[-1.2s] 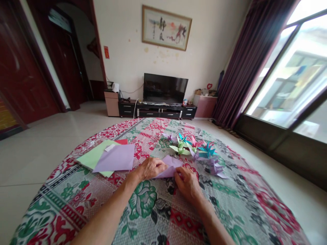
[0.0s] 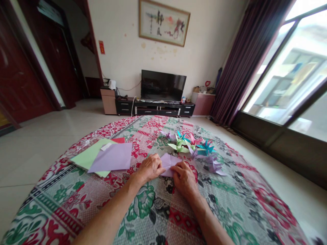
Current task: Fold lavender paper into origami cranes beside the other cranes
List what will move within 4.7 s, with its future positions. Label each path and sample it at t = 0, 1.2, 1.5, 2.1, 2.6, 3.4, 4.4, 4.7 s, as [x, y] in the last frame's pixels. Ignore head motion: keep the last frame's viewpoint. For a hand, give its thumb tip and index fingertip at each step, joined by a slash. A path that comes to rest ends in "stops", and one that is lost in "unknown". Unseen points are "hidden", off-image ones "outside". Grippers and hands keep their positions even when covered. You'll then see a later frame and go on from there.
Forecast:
creased lavender paper: [169, 164] [168, 164] [168, 164] [163, 165] stops
left hand: [164, 169]/[160, 170] [163, 167]/[160, 169] [162, 167]/[160, 169] [147, 165]/[140, 170] [145, 171]/[142, 174] [141, 175]/[139, 178] [143, 166]/[141, 169] [153, 171]/[154, 171]
right hand: [176, 171]/[170, 170] [174, 169]/[170, 168] [174, 170]/[169, 165] [170, 168]/[168, 168] stops

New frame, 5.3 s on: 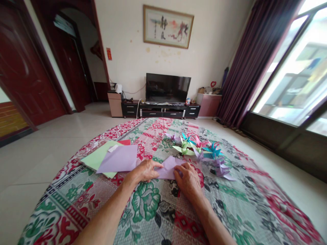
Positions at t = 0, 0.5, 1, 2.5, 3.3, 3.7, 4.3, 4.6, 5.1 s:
left hand: [157, 175]/[163, 169] [156, 175]/[165, 171] [156, 175]/[166, 170] [163, 176]/[166, 170] [157, 177]/[162, 166] [153, 177]/[158, 162] [151, 168]/[155, 166] [155, 171]/[159, 170] [154, 171]/[152, 177]
right hand: [176, 171]/[175, 169] [178, 170]/[176, 167] [172, 172]/[177, 165] [168, 175]/[166, 173] [163, 176]/[165, 171] [174, 176]/[174, 171] [181, 170]/[174, 166] [165, 167]/[159, 167] [164, 169]/[159, 165]

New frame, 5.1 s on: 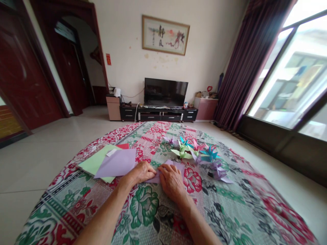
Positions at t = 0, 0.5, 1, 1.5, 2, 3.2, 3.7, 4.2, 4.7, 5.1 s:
creased lavender paper: [168, 169] [163, 173] [164, 182] [155, 160] [157, 168] [156, 172] [159, 167] [161, 165] [163, 167] [167, 168]
left hand: [153, 175]/[151, 181] [154, 176]/[159, 169] [156, 171]/[159, 170] [147, 159]/[147, 149] [147, 171]/[152, 162] [146, 156]/[148, 155] [145, 156]/[149, 152] [146, 159]/[151, 154] [148, 160]/[154, 155] [151, 169]/[161, 168]
right hand: [162, 173]/[158, 169] [168, 170]/[172, 161] [169, 169]/[165, 157] [165, 175]/[156, 172] [165, 174]/[157, 168] [172, 176]/[166, 175] [159, 190]/[159, 179] [162, 188]/[159, 179] [164, 185]/[159, 184] [165, 182]/[161, 182]

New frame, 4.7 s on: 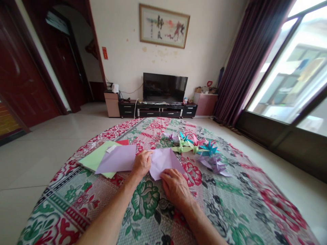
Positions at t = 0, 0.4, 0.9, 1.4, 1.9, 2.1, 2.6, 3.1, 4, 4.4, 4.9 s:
left hand: [148, 156]/[154, 151] [151, 164]/[161, 163] [152, 169]/[162, 168] [148, 176]/[158, 172] [149, 177]/[154, 179] [150, 175]/[154, 177] [150, 170]/[151, 171] [154, 167]/[151, 170] [154, 162]/[152, 166] [153, 167]/[152, 170] [154, 163]/[153, 165]
right hand: [164, 179]/[159, 178] [165, 177]/[161, 177] [169, 177]/[163, 174] [182, 174]/[175, 173] [183, 174]/[176, 175] [183, 174]/[177, 176] [176, 173]/[174, 175] [176, 173]/[175, 175] [180, 166]/[178, 170] [174, 172]/[175, 176] [174, 172]/[175, 178]

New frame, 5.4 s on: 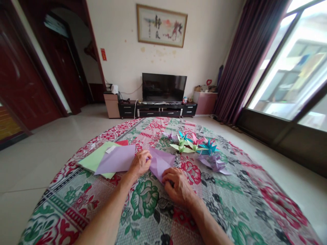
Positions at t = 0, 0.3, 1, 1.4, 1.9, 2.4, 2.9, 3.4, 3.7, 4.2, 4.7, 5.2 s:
left hand: [148, 160]/[151, 160] [145, 161]/[148, 161] [148, 158]/[150, 158] [147, 158]/[150, 157] [150, 161]/[153, 162] [152, 165]/[154, 161] [154, 166]/[157, 160] [157, 164]/[159, 159] stops
right hand: [167, 183]/[162, 185] [169, 183]/[162, 185] [164, 184]/[159, 183] [159, 183]/[156, 185] [156, 187]/[152, 186] [157, 186]/[153, 184] [165, 175]/[160, 171] [165, 176]/[164, 168] [165, 176]/[164, 168] [165, 176]/[164, 168] [168, 178]/[167, 169] [176, 174]/[171, 173]

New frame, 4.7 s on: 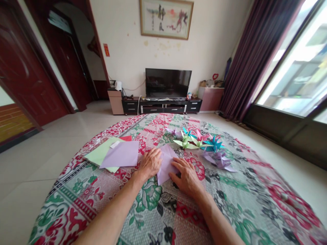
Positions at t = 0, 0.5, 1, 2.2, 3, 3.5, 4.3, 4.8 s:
creased lavender paper: [166, 163] [167, 162] [166, 161] [167, 161] [165, 161] [164, 162] [167, 157] [164, 147]
left hand: [161, 159]/[163, 153] [161, 159]/[163, 154] [161, 158]/[163, 153] [163, 157]/[165, 152] [161, 159]/[165, 153] [160, 166]/[163, 159] [158, 155]/[161, 149] [155, 148]/[155, 141]
right hand: [172, 173]/[170, 164] [179, 170]/[174, 168] [172, 173]/[165, 170] [175, 162]/[169, 162] [171, 159]/[166, 156] [169, 159]/[168, 153] [177, 151]/[176, 152] [179, 149]/[172, 150]

